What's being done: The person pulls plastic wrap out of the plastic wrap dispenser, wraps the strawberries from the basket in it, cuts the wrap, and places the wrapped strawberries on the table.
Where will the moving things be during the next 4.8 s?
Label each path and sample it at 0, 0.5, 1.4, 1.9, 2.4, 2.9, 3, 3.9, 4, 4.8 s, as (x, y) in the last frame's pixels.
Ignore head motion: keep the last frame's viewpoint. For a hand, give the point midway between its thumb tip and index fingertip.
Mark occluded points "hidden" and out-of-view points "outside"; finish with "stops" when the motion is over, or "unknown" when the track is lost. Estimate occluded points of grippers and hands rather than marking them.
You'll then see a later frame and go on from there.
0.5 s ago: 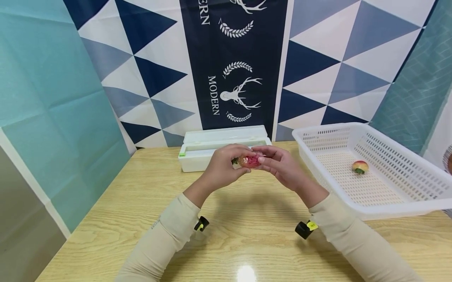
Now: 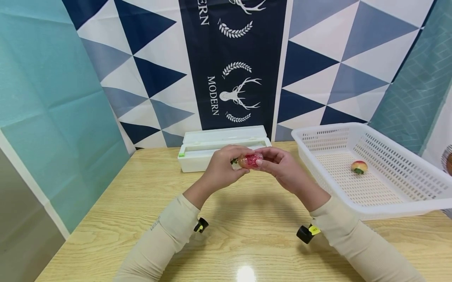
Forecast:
left hand: (259, 162) (242, 153) (242, 152) (253, 156) (255, 165) (250, 161) (249, 159) (249, 164) (249, 165) (259, 172)
right hand: (263, 158) (267, 155) (269, 155) (267, 157) (268, 151) (265, 163) stops

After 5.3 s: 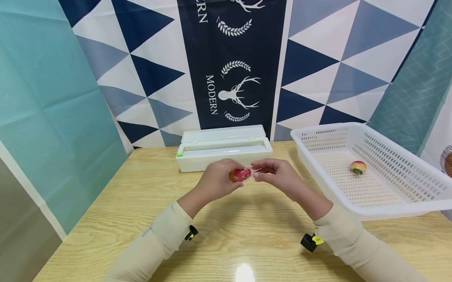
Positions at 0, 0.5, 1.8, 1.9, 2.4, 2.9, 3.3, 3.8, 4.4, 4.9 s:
plastic-wrapped strawberry: (240, 175) (204, 180) (165, 182) (165, 183) (165, 184) (166, 185) (168, 184) (168, 184) (168, 184) hidden
left hand: (250, 178) (215, 184) (175, 183) (175, 184) (174, 186) (177, 183) (189, 163) (199, 155) (198, 154) (201, 152)
right hand: (260, 170) (266, 172) (266, 180) (266, 180) (266, 182) (267, 180) (267, 162) (263, 141) stops

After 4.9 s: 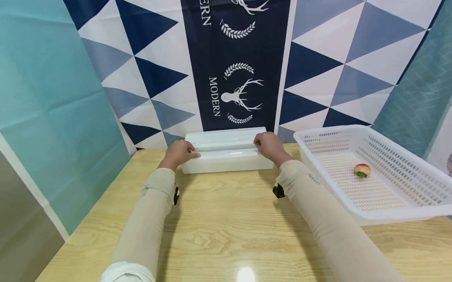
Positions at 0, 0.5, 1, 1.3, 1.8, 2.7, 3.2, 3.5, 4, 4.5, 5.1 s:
clear plastic wrap sheet: (226, 150) (226, 148) (226, 148) (224, 147) (225, 145) (225, 141) (225, 138) (226, 137) (225, 134) (225, 133) (225, 130)
left hand: (204, 154) (202, 148) (202, 147) (199, 146) (199, 140) (196, 131) (195, 126) (194, 123) (193, 120) (190, 117) (188, 113)
right hand: (263, 143) (264, 143) (264, 144) (264, 144) (266, 139) (269, 130) (270, 124) (270, 121) (271, 118) (271, 114) (271, 108)

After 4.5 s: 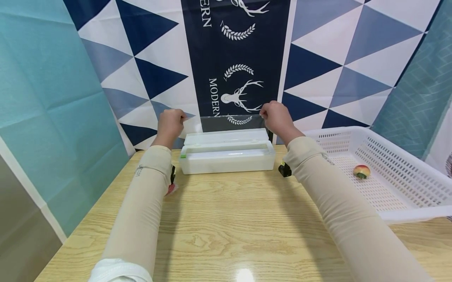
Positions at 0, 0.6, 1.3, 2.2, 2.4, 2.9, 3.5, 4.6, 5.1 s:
clear plastic wrap sheet: (225, 134) (225, 131) (225, 128) (225, 123) (224, 122) (224, 119) (225, 115) (226, 139) (229, 173)
left hand: (190, 118) (188, 114) (188, 107) (184, 96) (183, 93) (180, 87) (177, 80) (176, 131) (182, 190)
right hand: (271, 115) (271, 109) (273, 101) (273, 90) (273, 87) (274, 81) (277, 74) (292, 122) (294, 184)

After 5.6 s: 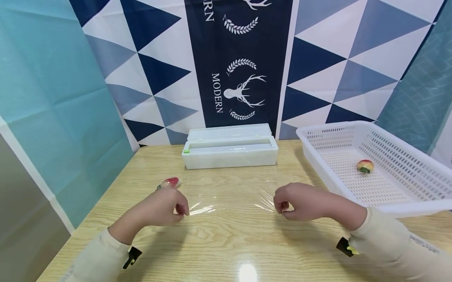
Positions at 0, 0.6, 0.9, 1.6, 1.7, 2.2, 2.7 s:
left hand: (191, 216) (194, 223) (192, 226) (212, 215) (222, 211) (245, 219) (251, 225)
right hand: (291, 213) (289, 222) (288, 224) (290, 214) (294, 207) (315, 169) (332, 142)

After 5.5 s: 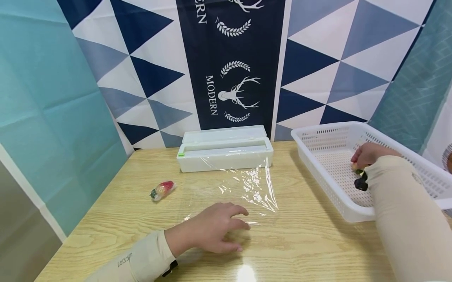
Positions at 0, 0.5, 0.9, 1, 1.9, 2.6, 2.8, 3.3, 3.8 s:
red and yellow strawberry: hidden hidden hidden hidden (332, 147) (298, 164) (287, 168) (260, 184) (241, 197)
left hand: (253, 239) (252, 237) (252, 237) (252, 237) (251, 237) (249, 236) (248, 236) (243, 233) (237, 226)

